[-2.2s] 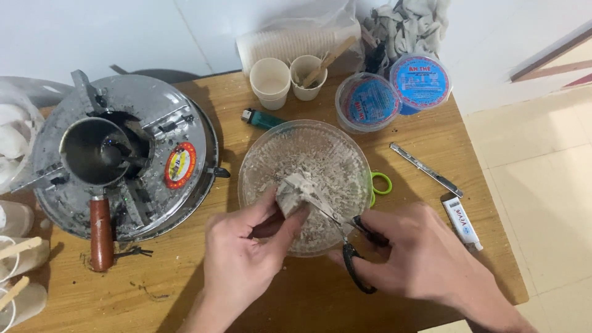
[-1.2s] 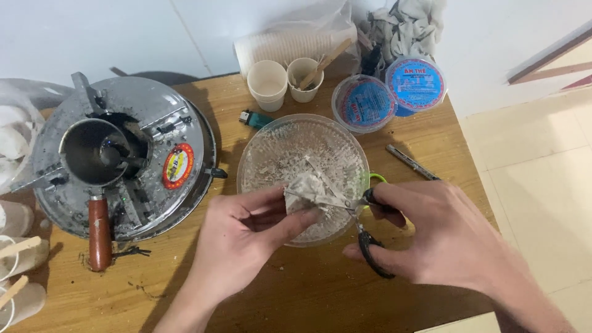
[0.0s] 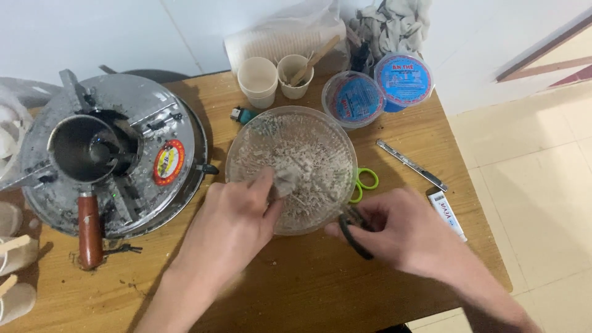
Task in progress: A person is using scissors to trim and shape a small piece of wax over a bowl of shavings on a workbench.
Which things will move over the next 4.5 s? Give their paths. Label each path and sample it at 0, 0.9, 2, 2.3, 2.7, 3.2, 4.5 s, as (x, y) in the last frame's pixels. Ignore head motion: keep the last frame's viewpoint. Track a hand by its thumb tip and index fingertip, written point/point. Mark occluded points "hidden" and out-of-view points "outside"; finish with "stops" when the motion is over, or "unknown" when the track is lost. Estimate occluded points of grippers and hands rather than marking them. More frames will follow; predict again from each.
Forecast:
black-handled scissors: (347, 220) (337, 233) (322, 249) (331, 244) (320, 237) (308, 237) (310, 230)
small gray-white wax piece: (286, 179) (282, 227) (264, 203) (268, 212) (276, 226) (255, 201) (262, 206)
clear plastic bowl of shavings: (291, 170) (260, 218) stops
left hand: (280, 201)/(269, 190) (284, 257)/(293, 236) (266, 224)/(249, 195) (279, 235)/(274, 224) (287, 249)/(268, 263) (265, 218)/(247, 196) (276, 223)/(268, 223)
right hand: (329, 229)/(383, 239) (343, 273)/(383, 242) (311, 271)/(362, 281) (321, 279)/(369, 273) (326, 267)/(359, 240) (303, 257)/(340, 266) (315, 255)/(348, 262)

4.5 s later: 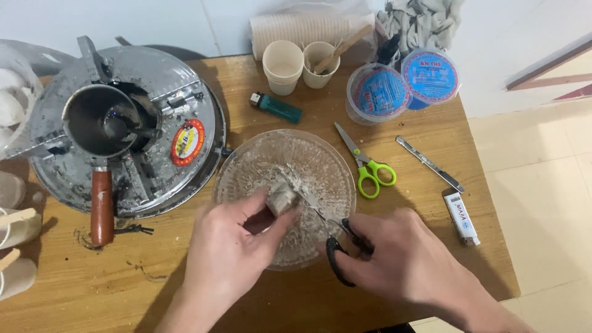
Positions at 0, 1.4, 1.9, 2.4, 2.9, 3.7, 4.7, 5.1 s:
black-handled scissors: (327, 225) (319, 228) (336, 227) (320, 223) (325, 225) (338, 218) (340, 211) (338, 217)
small gray-white wax piece: (282, 196) (272, 194) (280, 203) (284, 204) (272, 192) (298, 219) (291, 204) (292, 210)
left hand: (297, 215)/(287, 214) (278, 211)/(261, 186) (290, 230)/(285, 236) (295, 224)/(299, 218) (276, 207)/(256, 185) (310, 248)/(314, 240) (301, 226)/(275, 247) (306, 231)/(272, 249)
right hand: (331, 250)/(365, 259) (316, 251)/(364, 266) (350, 257)/(386, 253) (340, 249)/(363, 248) (339, 249)/(369, 260) (354, 252)/(388, 226) (350, 244)/(384, 225) (334, 245)/(380, 224)

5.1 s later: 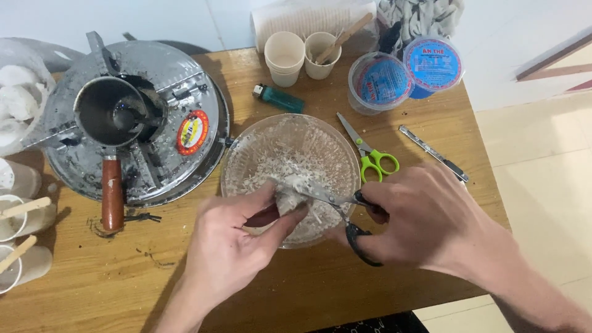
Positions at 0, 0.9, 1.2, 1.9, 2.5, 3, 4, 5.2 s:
black-handled scissors: (339, 203) (334, 203) (331, 202) (342, 198) (343, 203) (343, 202) (341, 194) (341, 163)
small gray-white wax piece: (291, 194) (288, 189) (279, 180) (285, 181) (289, 197) (291, 196) (280, 177) (284, 157)
left hand: (305, 214)/(272, 231) (297, 212)/(280, 183) (286, 198)/(266, 175) (295, 203)/(272, 171) (296, 219)/(281, 194) (294, 217)/(282, 188) (291, 197)/(274, 170) (287, 181)/(270, 156)
right hand: (335, 231)/(381, 210) (323, 235)/(377, 207) (320, 223)/(375, 219) (326, 222)/(391, 225) (336, 242)/(392, 208) (333, 240)/(390, 210) (325, 218)/(386, 221) (327, 195)/(367, 164)

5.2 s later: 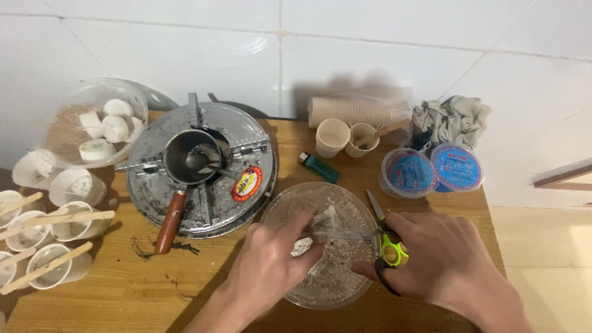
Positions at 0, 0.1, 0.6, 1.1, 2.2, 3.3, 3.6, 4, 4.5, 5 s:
black-handled scissors: (368, 239) (365, 239) (360, 248) (367, 247) (362, 254) (369, 259) (363, 256) (359, 259) (361, 258) (378, 263)
small gray-white wax piece: (323, 225) (321, 226) (313, 223) (318, 234) (313, 233) (321, 238) (322, 239) (316, 231) (318, 232) (320, 234)
left hand: (321, 246)/(313, 221) (318, 248)/(310, 221) (312, 243)/(300, 222) (313, 253)/(313, 222) (313, 255)/(304, 244) (311, 255)/(309, 238) (315, 254)/(313, 231) (314, 247)/(307, 226) (318, 255)/(305, 255) (328, 254)/(323, 236)
right hand: (352, 266)/(391, 245) (350, 265)/(391, 244) (350, 270)/(399, 271) (358, 276)/(396, 252) (354, 278)/(405, 281) (358, 287)/(412, 285) (350, 278)/(403, 275) (344, 284)/(400, 291) (351, 281)/(415, 290) (363, 289)/(411, 290)

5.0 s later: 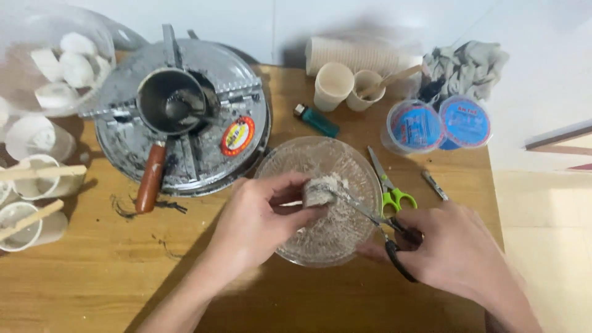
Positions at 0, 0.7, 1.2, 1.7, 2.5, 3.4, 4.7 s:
black-handled scissors: (378, 222) (386, 222) (372, 214) (362, 214) (362, 219) (359, 231) (354, 233)
left hand: (328, 212)/(322, 194) (327, 209)/(324, 189) (317, 208)/(316, 174) (319, 205)/(309, 172) (314, 203)/(305, 169) (320, 205)/(306, 178) (315, 198)/(308, 179)
right hand: (361, 248)/(411, 249) (366, 250)/(423, 249) (352, 244)/(408, 238) (344, 237)/(401, 241) (340, 247)/(406, 254) (337, 251)/(400, 264) (332, 251)/(391, 269)

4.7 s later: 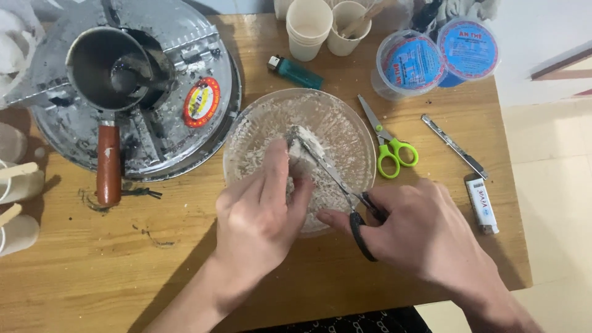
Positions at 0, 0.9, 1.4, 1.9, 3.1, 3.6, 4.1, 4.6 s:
black-handled scissors: (349, 194) (350, 189) (350, 180) (355, 188) (367, 184) (366, 186) (367, 191) (371, 195)
small gray-white wax piece: (302, 154) (309, 159) (317, 159) (313, 156) (292, 150) (314, 176) (311, 178) (302, 175)
left hand: (299, 161)/(285, 140) (310, 178)/(291, 143) (315, 175)/(310, 146) (307, 171)/(301, 140) (294, 173)/(284, 143) (309, 196)/(312, 159) (306, 198)/(304, 169) (297, 194)/(303, 161)
right hand: (327, 217)/(393, 228) (322, 217)/(390, 220) (333, 201)/(395, 215) (324, 220)/(402, 219) (344, 221)/(422, 219) (352, 225)/(411, 198) (353, 224)/(419, 206) (353, 229)/(424, 216)

